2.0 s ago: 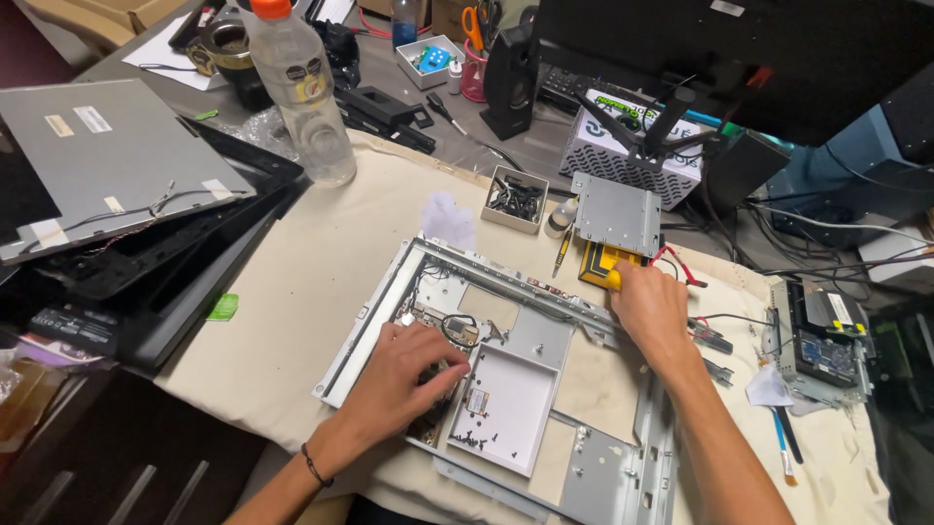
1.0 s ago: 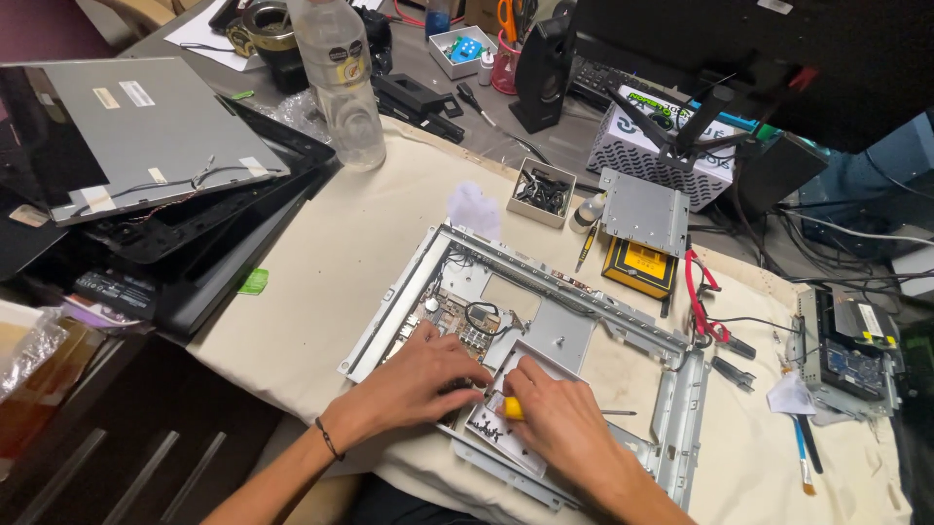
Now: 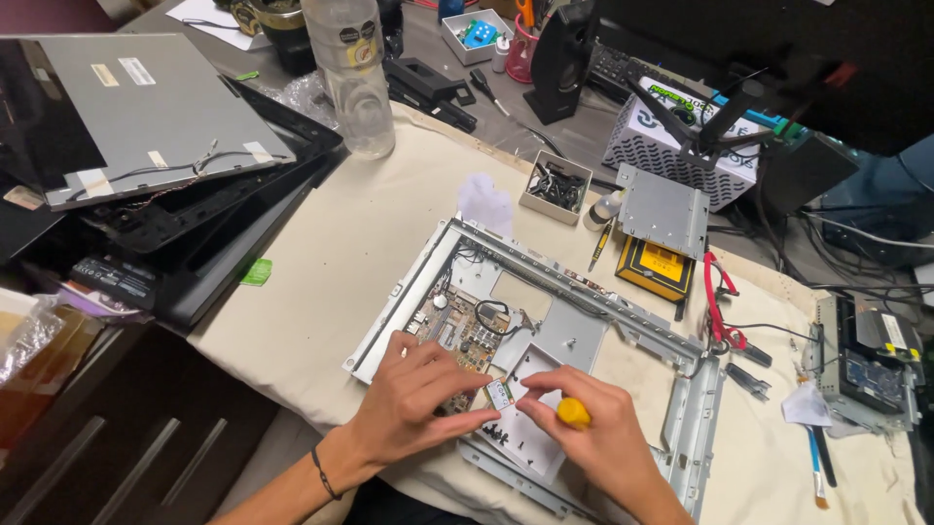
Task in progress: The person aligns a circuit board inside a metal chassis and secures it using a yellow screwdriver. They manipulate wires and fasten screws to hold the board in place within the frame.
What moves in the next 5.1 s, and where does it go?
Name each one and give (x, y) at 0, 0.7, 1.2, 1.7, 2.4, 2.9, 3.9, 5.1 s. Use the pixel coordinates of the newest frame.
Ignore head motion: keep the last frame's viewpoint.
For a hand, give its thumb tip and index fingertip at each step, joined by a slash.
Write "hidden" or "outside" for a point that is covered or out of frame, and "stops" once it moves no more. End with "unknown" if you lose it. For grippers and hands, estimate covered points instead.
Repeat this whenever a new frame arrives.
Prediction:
yellow-handled screwdriver: (575, 414) (512, 255) (503, 252) (484, 256) (483, 258) (483, 261) (482, 269) (483, 269)
small wireless circuit card: (499, 395) (475, 267) (464, 274) (456, 271) stops
left hand: (501, 415)/(488, 381) (443, 295)/(435, 279) (443, 285)/(428, 281) (436, 284)/(432, 279) (434, 286)/(431, 282) (433, 286)/(431, 281) (442, 287)/(434, 276) (453, 288)/(444, 275)
right hand: (519, 410)/(525, 389) (486, 272)/(480, 256) (473, 275)/(467, 267) (462, 268)/(459, 262) (459, 270)/(456, 265) (461, 272)/(455, 265) stops

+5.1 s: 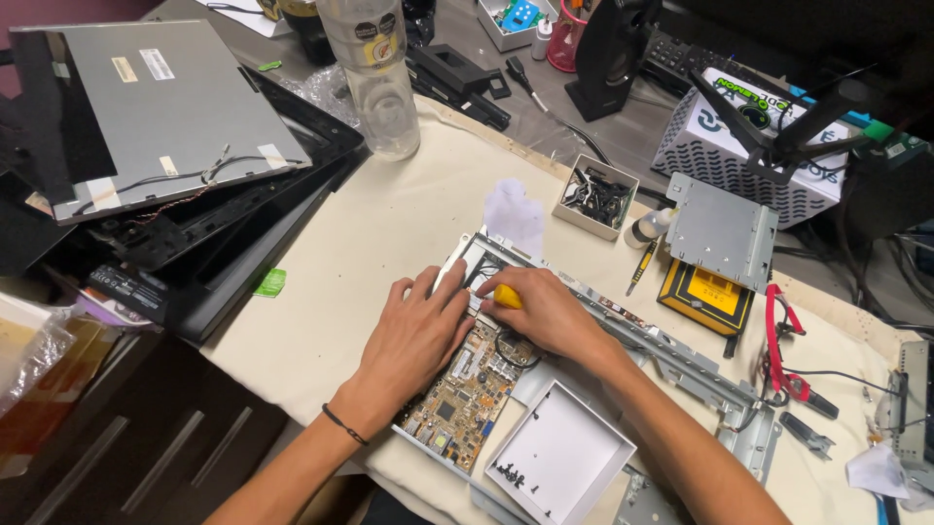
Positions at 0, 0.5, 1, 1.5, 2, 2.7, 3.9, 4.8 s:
left hand: (472, 318)/(463, 300) (457, 309)/(454, 300) (442, 321)/(446, 322) (464, 320)/(448, 311) stops

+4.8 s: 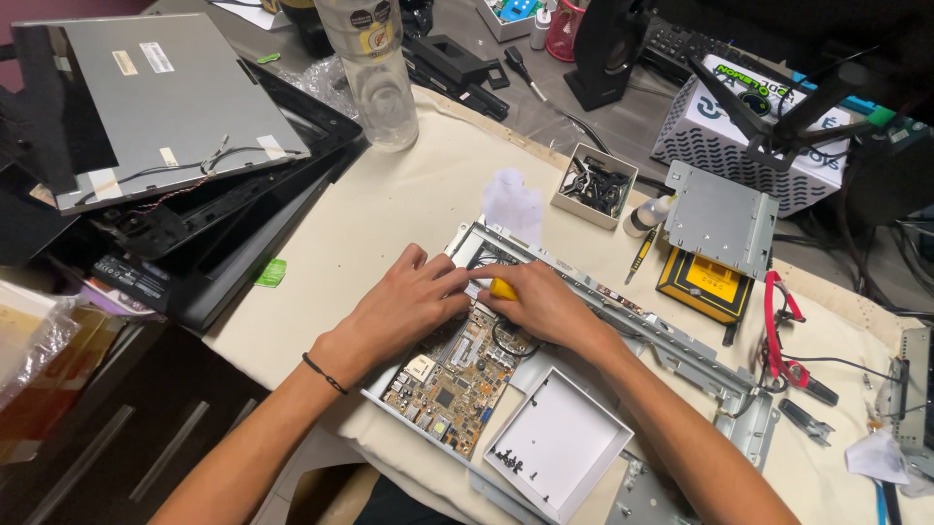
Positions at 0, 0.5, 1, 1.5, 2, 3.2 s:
yellow-handled screwdriver: (502, 289) (503, 290) (507, 283) (600, 283) (731, 414) (612, 480)
left hand: (460, 303)/(453, 303) (445, 312)/(451, 312) (441, 320)/(461, 310) (470, 329)/(475, 289) (463, 329)/(466, 293) (466, 338)/(465, 319)
right hand: (477, 299)/(469, 277) (481, 302)/(468, 282) (479, 289)/(467, 269) (551, 270)/(550, 251) (794, 388)/(734, 395) (598, 480)/(610, 461)

